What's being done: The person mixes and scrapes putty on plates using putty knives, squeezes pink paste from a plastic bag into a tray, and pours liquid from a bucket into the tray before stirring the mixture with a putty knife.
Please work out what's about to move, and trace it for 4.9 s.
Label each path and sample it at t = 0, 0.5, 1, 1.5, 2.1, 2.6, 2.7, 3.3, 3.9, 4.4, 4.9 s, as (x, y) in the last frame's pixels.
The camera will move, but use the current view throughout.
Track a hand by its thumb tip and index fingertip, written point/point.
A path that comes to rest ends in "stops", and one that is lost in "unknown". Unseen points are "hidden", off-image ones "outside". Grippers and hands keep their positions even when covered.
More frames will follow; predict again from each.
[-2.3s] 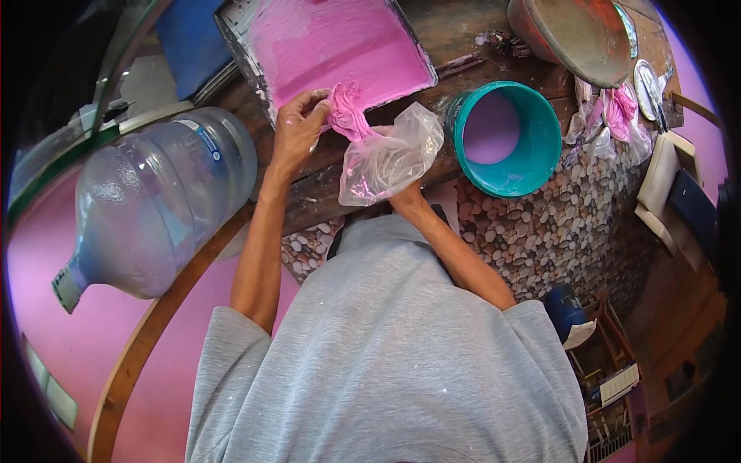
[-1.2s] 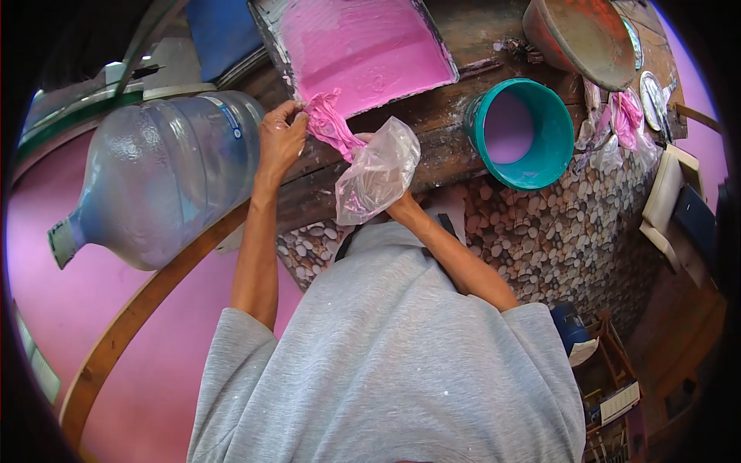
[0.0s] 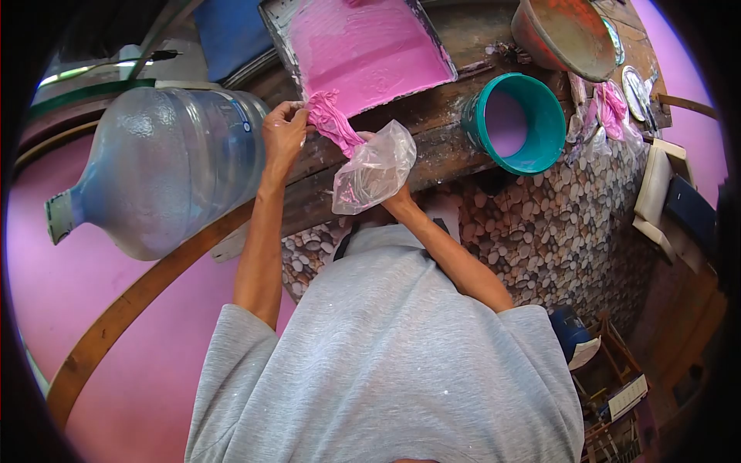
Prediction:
clear plastic bag with pink paste: (362, 157) (453, 152) (612, 171) (620, 132) (626, 129) stops
left hand: (308, 107)/(309, 107) (390, 46)/(398, 36) (638, 128)/(640, 128) (624, 96)/(620, 103) (651, 125)/(656, 157) (644, 161)/(631, 163) (634, 142)/(632, 158) (604, 113)/(635, 180) (634, 234)/(634, 180) (610, 210)/(606, 209) (348, 159)/(356, 159)
right hand: (353, 165)/(360, 144) (475, 168)/(481, 142) (631, 179)/(640, 171) (635, 151)/(640, 149) (668, 219)/(660, 174) (663, 201)/(636, 143) (666, 195)/(637, 138) (646, 148)/(654, 142) (658, 190)/(628, 135) (641, 189)/(630, 163) (550, 158)/(546, 156)

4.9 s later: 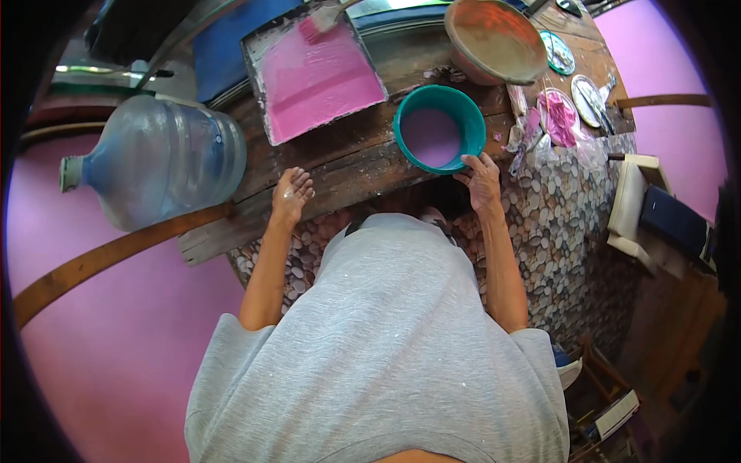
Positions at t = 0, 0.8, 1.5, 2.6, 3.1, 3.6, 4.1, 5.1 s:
teal bucket: (439, 130) (387, 114) (366, 108) (363, 108) (363, 107) (400, 112) (475, 137) (476, 129)
left hand: (292, 167)/(302, 169) (267, 195)/(272, 192) (262, 203)/(268, 200) (265, 201)/(270, 199) (264, 202)/(270, 200) (268, 200)/(273, 199) (342, 174)/(340, 177) (301, 203)/(297, 200)
right hand: (466, 154)/(465, 155) (402, 116)/(416, 127) (359, 99)/(380, 114) (349, 97)/(369, 113) (348, 97)/(368, 113) (418, 119)/(427, 130) (499, 165)/(500, 160) (527, 158)/(530, 158)

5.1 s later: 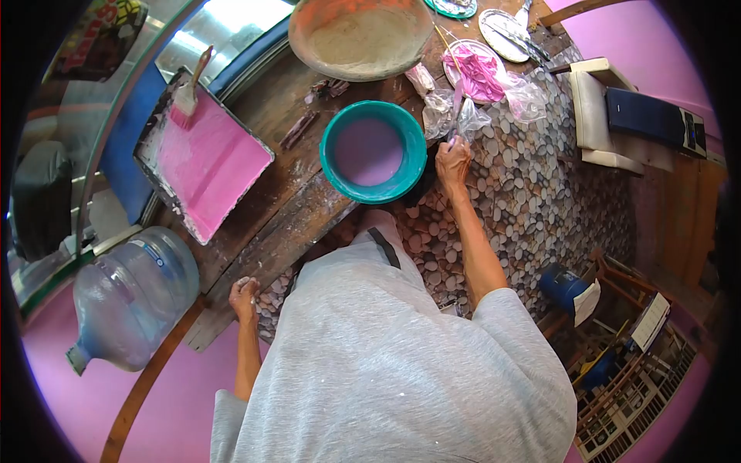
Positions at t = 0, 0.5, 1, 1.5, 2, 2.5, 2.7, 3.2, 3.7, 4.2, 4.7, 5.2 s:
pink-stained putty knife: (455, 119) (442, 122) (237, 173) (208, 205) (203, 223) (198, 233) (194, 230) (220, 198) (221, 194) (216, 198) (218, 199) (226, 193)
left hand: (252, 280)/(249, 278) (236, 276)/(239, 275) (232, 302)/(233, 297) (255, 328)/(257, 324) (270, 335)/(275, 337) (267, 334)/(269, 332) (271, 332)/(273, 330) (271, 331)/(273, 329) (269, 330)/(270, 329) (267, 330)/(271, 330) (212, 303)/(214, 300) (162, 193)/(176, 181)
right hand: (449, 142)/(454, 138) (447, 171)/(448, 170) (233, 187)/(237, 177) (209, 215)/(210, 210) (199, 230)/(198, 225) (190, 240)/(190, 235) (189, 239)/(189, 234) (213, 208)/(214, 201) (214, 207)/(217, 196) (208, 210)/(211, 202) (212, 208)/(216, 200) (216, 207)/(225, 195)

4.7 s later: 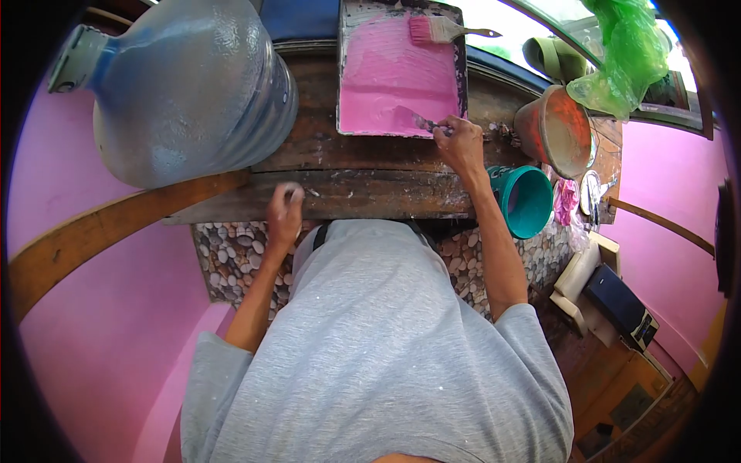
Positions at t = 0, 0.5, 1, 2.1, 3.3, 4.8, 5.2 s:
pink-stained putty knife: (419, 122) (437, 127) (480, 131) (396, 150) (417, 145) (386, 153) (378, 154)
black paint tray with pink paint: (402, 71) (403, 71) (396, 80) (393, 88) stops
left hand: (298, 191)/(296, 189) (343, 52)/(349, 58) (340, 75)/(346, 76) (340, 84)/(341, 82) (341, 91)/(342, 83) (341, 86)/(342, 83) (341, 97)/(344, 82)
right hand: (437, 129)/(439, 126) (441, 132)/(444, 131) (475, 126)/(476, 126) (402, 156)/(406, 146) (416, 151)/(421, 143) (389, 160)/(392, 150) (381, 161)/(385, 150)

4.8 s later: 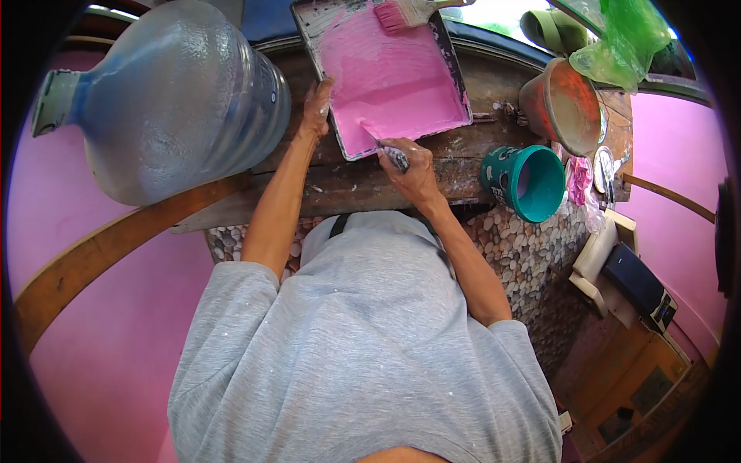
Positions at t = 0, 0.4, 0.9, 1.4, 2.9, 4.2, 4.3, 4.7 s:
pink-stained putty knife: (381, 144) (373, 145) (413, 135) (433, 130) (454, 132) (397, 135) (391, 135) (382, 136)
left hand: (331, 79)/(333, 75) (330, 90)/(334, 74) (332, 79)/(333, 78) (329, 83)/(328, 82) (336, 78)/(330, 73) (339, 85)/(340, 71) (338, 78)/(342, 70) (326, 106)/(340, 73)
right hand: (385, 150)/(388, 140) (377, 152)/(380, 140) (417, 143)/(421, 134) (435, 132)/(440, 127) (452, 131)/(456, 129) (394, 143)/(400, 134) (391, 142)/(398, 133) (384, 141)/(390, 133)

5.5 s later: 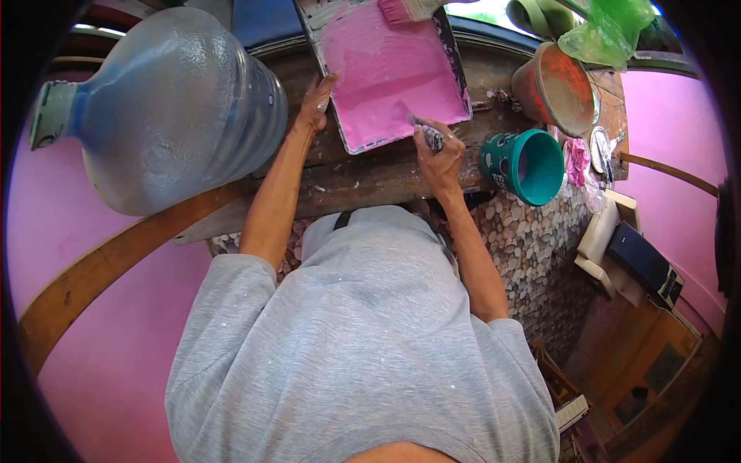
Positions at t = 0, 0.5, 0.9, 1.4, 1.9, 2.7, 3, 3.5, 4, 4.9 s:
pink-stained putty knife: (418, 124) (412, 125) (445, 123) (442, 125) (445, 118) (450, 120) (450, 119) (457, 118) (457, 119) (449, 118)
black paint tray with pink paint: (384, 68) (386, 70) (376, 61) hidden hidden hidden hidden (388, 59) (388, 57) (399, 54)
left hand: (324, 99)/(337, 69) (324, 86)/(332, 73) (310, 102)/(321, 73) unknown
right hand: (418, 131)/(422, 123) (415, 131)/(419, 123) (434, 124)/(440, 120) (430, 125)/(450, 121) (431, 120)/(450, 115) (442, 121)/(453, 122) (443, 122)/(454, 119) (448, 119)/(459, 116) (447, 120)/(459, 112) (444, 118)/(453, 110)

